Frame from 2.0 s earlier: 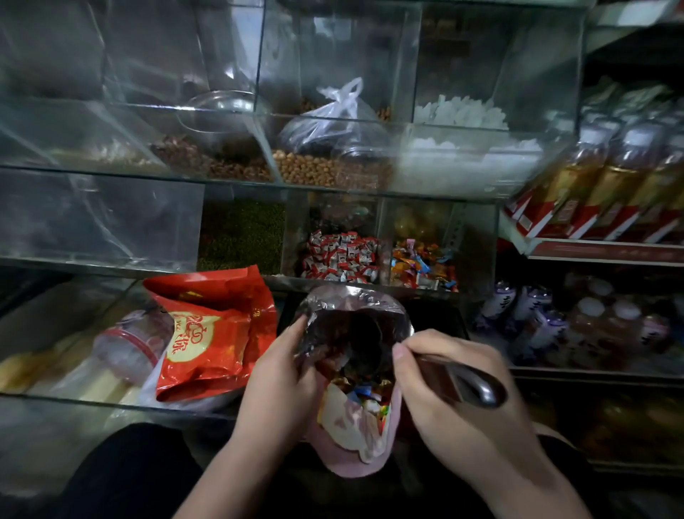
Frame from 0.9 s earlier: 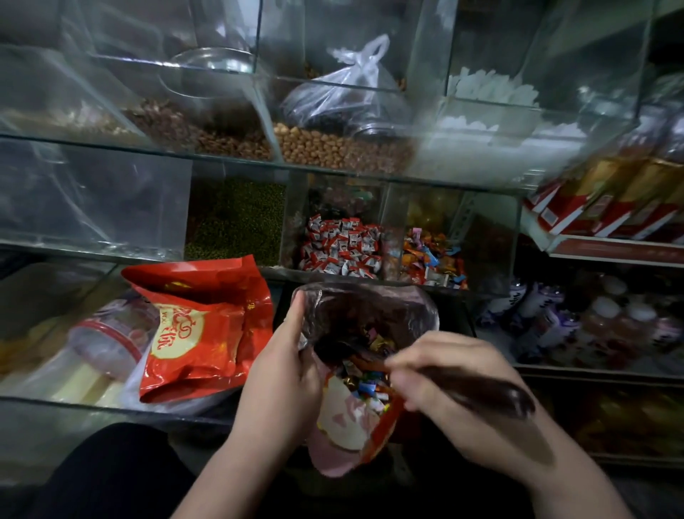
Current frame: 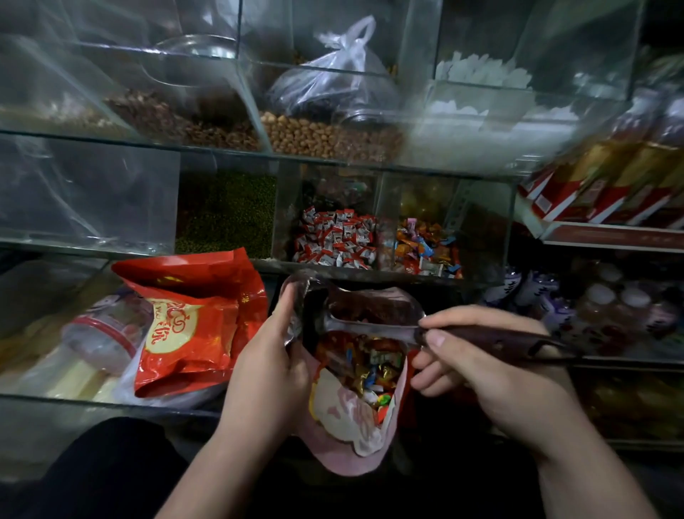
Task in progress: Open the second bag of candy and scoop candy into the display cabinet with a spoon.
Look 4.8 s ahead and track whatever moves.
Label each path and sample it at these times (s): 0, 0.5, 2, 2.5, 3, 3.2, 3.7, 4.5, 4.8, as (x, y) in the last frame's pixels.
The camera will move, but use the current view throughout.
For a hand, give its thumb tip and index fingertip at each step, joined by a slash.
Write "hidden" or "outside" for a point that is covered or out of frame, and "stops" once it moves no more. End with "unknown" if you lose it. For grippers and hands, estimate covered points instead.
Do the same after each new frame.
red candy bag with pink and foil lining: (353, 369) (352, 369) (343, 366) (357, 370) (367, 372) stops
metal ladle with dark brown handle: (438, 337) (434, 323) (408, 320) (447, 325) (531, 350) (555, 364) (630, 261) (504, 252) (604, 258)
left hand: (296, 344)/(291, 274) (304, 343)/(291, 273) (292, 336)/(291, 264) (305, 326)/(310, 285) (366, 324)/(342, 283) (360, 320)/(349, 294) (460, 217)/(453, 206) (419, 205)/(423, 185) (434, 223)/(422, 160)
right hand: (432, 330)/(418, 319) (424, 326)/(436, 308) (381, 299)/(382, 317) (464, 302)/(445, 314) (474, 349)/(499, 351) (491, 341)/(507, 361) (620, 235)/(661, 255) (491, 246)/(489, 240) (592, 231)/(575, 229)

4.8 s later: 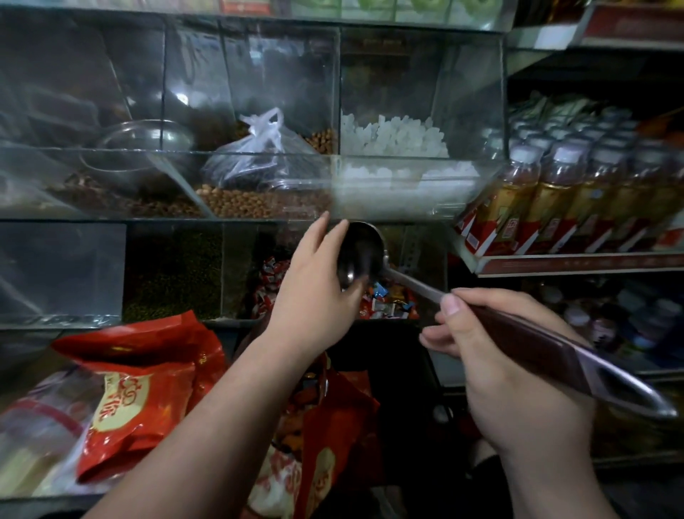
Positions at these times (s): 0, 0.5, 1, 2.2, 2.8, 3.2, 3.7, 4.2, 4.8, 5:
red candy bag with pink and foil lining: (315, 433) (315, 433) (303, 386) (276, 415) (267, 431) (263, 425) (268, 423) (276, 419) (278, 416) (273, 421)
metal ladle with dark brown handle: (470, 310) (412, 440) (351, 375) (332, 397) (315, 406) (301, 413) (327, 411) (333, 397) (331, 394) (312, 412)
left hand: (360, 275)/(343, 219) (215, 363)/(194, 325) (256, 364)/(258, 320) (195, 388)/(196, 359) (211, 386)/(207, 372) (221, 393)/(221, 353) (208, 385)/(209, 349) (212, 384)/(214, 349) (215, 384)/(219, 349) (219, 383)/(219, 351)
right hand: (454, 288)/(449, 284) (343, 381)/(373, 460) (326, 381)/(332, 380) (333, 357)/(318, 386) (282, 385)/(301, 416) (278, 393)/(277, 408) (313, 393)/(308, 400) (319, 377)/(313, 389) (325, 370)/(317, 382) (291, 386)/(284, 398)

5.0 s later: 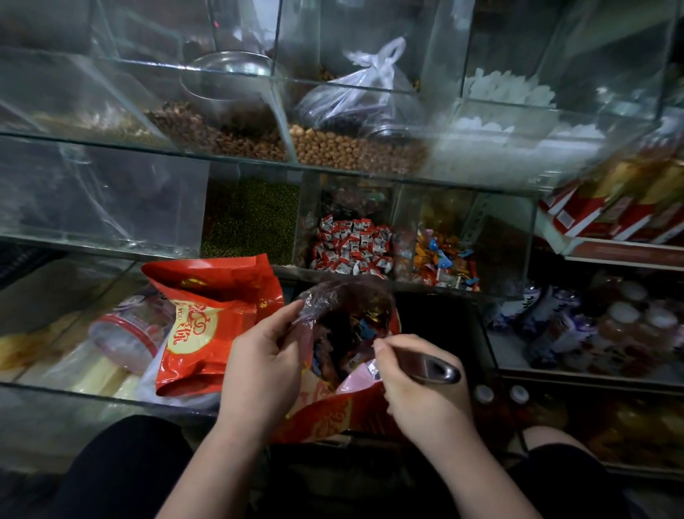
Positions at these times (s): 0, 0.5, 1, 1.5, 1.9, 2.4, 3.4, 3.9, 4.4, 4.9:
red candy bag with pink and foil lining: (340, 369) (338, 367) (348, 376) (378, 376) (378, 376) (378, 376) (378, 376) (342, 383) (346, 373) (358, 369)
metal ladle with dark brown handle: (398, 364) (397, 362) (451, 351) (535, 361) (656, 319) (568, 264) (629, 292) (473, 291) (366, 290) (401, 343)
left hand: (301, 324)/(303, 293) (306, 326)/(305, 296) (297, 322)/(302, 290) (375, 329)/(359, 301) (462, 254)/(440, 225) (462, 234)/(459, 211) (437, 258)/(417, 199) (299, 329)/(294, 340) (292, 320)/(288, 331) (302, 333)/(296, 334)
right hand: (377, 337)/(370, 347) (381, 342)/(369, 341) (477, 324)/(454, 326) (556, 330)/(500, 327) outside/(646, 294) (594, 239)/(570, 255) (671, 284)/(633, 284) unknown

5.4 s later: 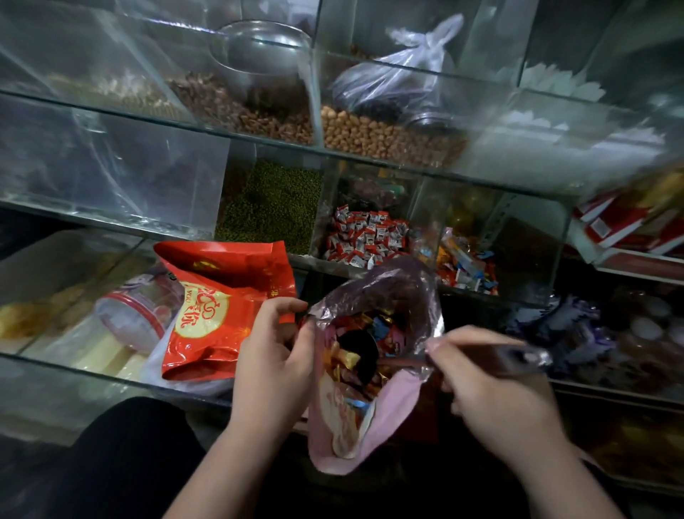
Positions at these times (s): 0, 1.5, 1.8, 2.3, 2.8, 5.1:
red candy bag with pink and foil lining: (372, 366) (377, 374) (381, 374) (394, 380) (394, 380) (367, 383)
metal ladle with dark brown handle: (438, 360) (457, 364) (477, 361) (564, 372) outside (432, 382)
left hand: (313, 319)/(308, 307) (308, 311)/(308, 297) (330, 314)/(328, 308) (379, 340)/(372, 301) (485, 243)/(488, 228) (295, 341)/(295, 332)
right hand: (430, 334)/(422, 346) (469, 344)/(452, 347) (522, 327)/(481, 342) (622, 355)/(550, 345) outside (395, 390)/(401, 386)

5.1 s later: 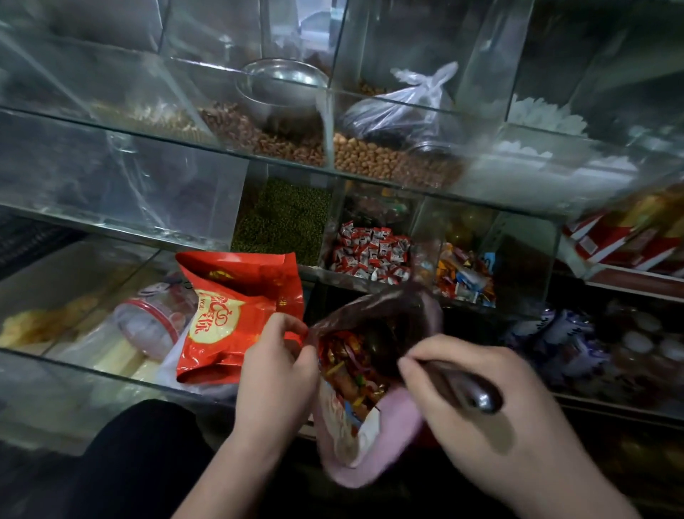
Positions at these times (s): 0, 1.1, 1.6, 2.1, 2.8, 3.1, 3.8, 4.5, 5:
red candy bag with pink and foil lining: (372, 385) (372, 375) (375, 379) (376, 383) (388, 381) stops
metal ladle with dark brown handle: (433, 372) (435, 356) (430, 358) (462, 358) (561, 376) (627, 369) (542, 288) (566, 294) (489, 332)
left hand: (307, 344)/(308, 334) (314, 329)/(316, 318) (312, 332)/(312, 317) (320, 323)/(310, 313) (393, 342)/(383, 318) (410, 301)/(398, 268) (478, 249)/(471, 247) (492, 256)/(489, 217) (427, 273)/(435, 236)
right hand: (401, 378)/(406, 377) (418, 326)/(412, 342) (426, 324)/(411, 344) (508, 315)/(464, 334) (582, 354)/(538, 347) (639, 354)/(592, 349) (532, 273)/(526, 277) (544, 295)/(539, 283) unknown

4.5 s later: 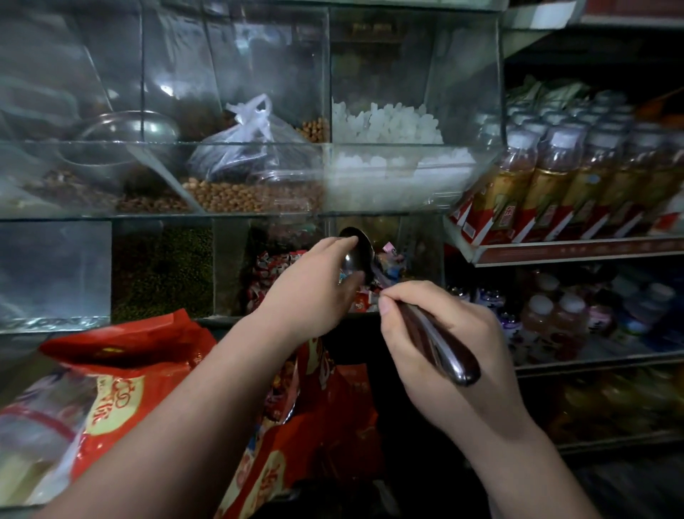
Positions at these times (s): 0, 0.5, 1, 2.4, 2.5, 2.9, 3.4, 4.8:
red candy bag with pink and foil lining: (305, 428) (305, 428) (276, 421) (296, 407) stops
metal ladle with dark brown handle: (401, 305) (340, 362) (279, 419) (344, 387) (350, 390) (388, 390) (442, 378) (425, 287)
left hand: (362, 271)/(355, 231) (277, 313)/(277, 273) (201, 440)/(218, 404) (282, 407)/(278, 388) (290, 405)/(283, 386) (286, 396)/(280, 367) (308, 369)/(311, 340) (383, 270)/(385, 268)

